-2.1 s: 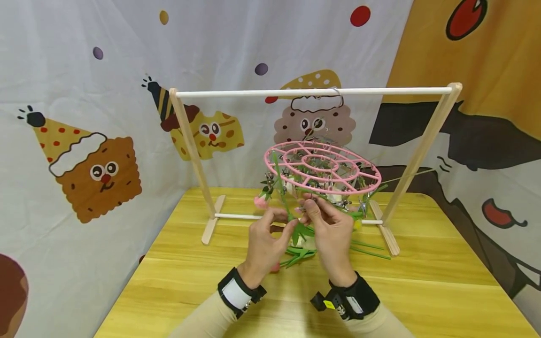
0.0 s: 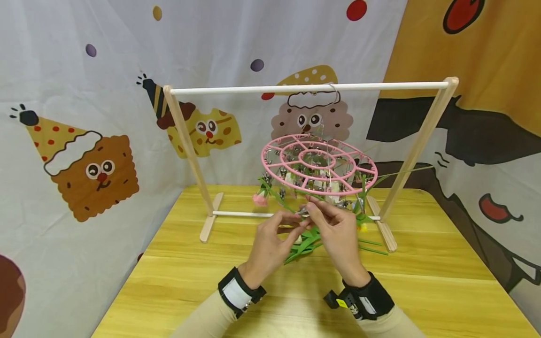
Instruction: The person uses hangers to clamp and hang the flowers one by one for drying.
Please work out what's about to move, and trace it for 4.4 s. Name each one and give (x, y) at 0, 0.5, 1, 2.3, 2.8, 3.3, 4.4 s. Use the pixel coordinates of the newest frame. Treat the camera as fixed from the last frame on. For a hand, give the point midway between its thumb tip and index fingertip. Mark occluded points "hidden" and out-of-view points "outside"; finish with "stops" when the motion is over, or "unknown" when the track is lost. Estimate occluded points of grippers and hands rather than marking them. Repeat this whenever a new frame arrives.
white tulip: (307, 239) (307, 239) (307, 239) (307, 239) (307, 239) (299, 244) (278, 243)
left hand: (306, 226) (296, 230) (289, 240) (304, 273) (315, 272) (314, 263) (274, 244)
right hand: (310, 204) (319, 213) (327, 238) (352, 246) (353, 251) (343, 269) (310, 242)

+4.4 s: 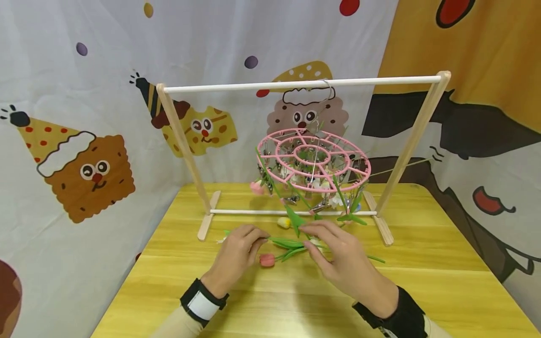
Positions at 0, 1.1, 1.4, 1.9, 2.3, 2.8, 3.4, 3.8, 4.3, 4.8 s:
white tulip: (270, 239) (237, 226) (238, 223) (240, 220) (249, 217) (265, 217) (275, 217) (278, 218) (288, 218) (297, 218)
left hand: (270, 241) (236, 230) (236, 229) (240, 227) (251, 225) (268, 226) (276, 228) (284, 226) (295, 224) (307, 222)
right hand: (306, 239) (282, 205) (291, 204) (305, 199) (309, 194) (310, 194) (307, 199) (314, 200) (321, 195) (326, 200)

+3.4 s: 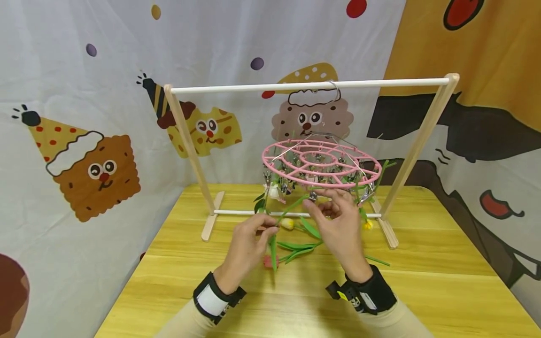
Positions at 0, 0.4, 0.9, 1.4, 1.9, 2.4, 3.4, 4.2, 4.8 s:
white tulip: (280, 218) (282, 220) (292, 220) (303, 219) (309, 216) (311, 216) (321, 221) (315, 221) (315, 221)
left hand: (281, 229) (289, 228) (299, 225) (312, 224) (321, 222) (323, 222) (309, 231) (299, 252) (303, 265)
right hand: (312, 200) (319, 202) (326, 197) (331, 201) (331, 203) (328, 204) (332, 207) (334, 252) (346, 253)

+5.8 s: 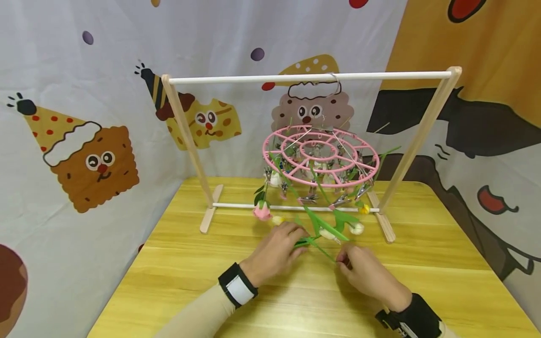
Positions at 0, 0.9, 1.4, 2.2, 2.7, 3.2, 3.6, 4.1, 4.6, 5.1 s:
yellow tulip: (312, 241) (297, 245) (269, 236) (245, 222) (243, 210) (245, 206) (256, 206) (268, 207) (277, 208) (287, 207)
left hand: (312, 245) (300, 248) (271, 239) (246, 225) (245, 217) (248, 213) (257, 215) (271, 218) (281, 220) (288, 222)
right hand: (340, 265) (332, 264) (335, 254) (308, 213) (292, 186) (310, 192) (331, 192) (341, 191) (351, 188) (357, 185)

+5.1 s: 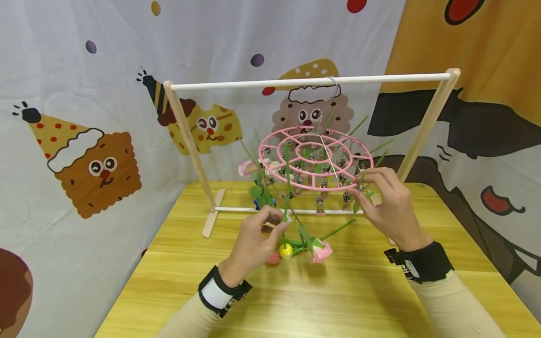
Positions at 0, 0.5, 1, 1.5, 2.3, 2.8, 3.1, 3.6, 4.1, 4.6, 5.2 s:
yellow tulip: (287, 208) (286, 210) (285, 210) (287, 210) (293, 212) (306, 222) (316, 225) (321, 227) (315, 222) (311, 219) (307, 216)
left hand: (289, 225) (289, 226) (288, 226) (289, 226) (295, 228) (313, 234) (323, 237) (329, 236) (324, 231) (322, 228) (319, 226)
right hand: (358, 187) (358, 187) (360, 187) (370, 187) (356, 206) (330, 205) (324, 204) (325, 204) (328, 202) (321, 203) (315, 204)

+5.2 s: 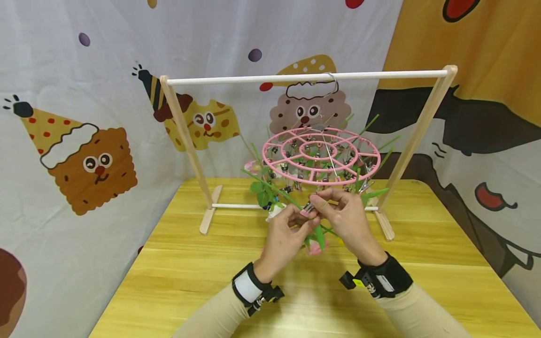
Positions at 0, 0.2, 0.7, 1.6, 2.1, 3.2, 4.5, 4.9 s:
yellow tulip: (305, 212) (305, 212) (306, 211) (319, 211) stops
pink tulip: (301, 244) (301, 244) (301, 244) (301, 244) (301, 244) (302, 265) (300, 261) (298, 251)
left hand: (318, 221) (317, 221) (311, 219) (294, 242) (302, 248) (298, 266) (293, 264) (292, 258)
right hand: (314, 200) (314, 199) (317, 198) (337, 220) (336, 237) (343, 253) (371, 221) (369, 205)

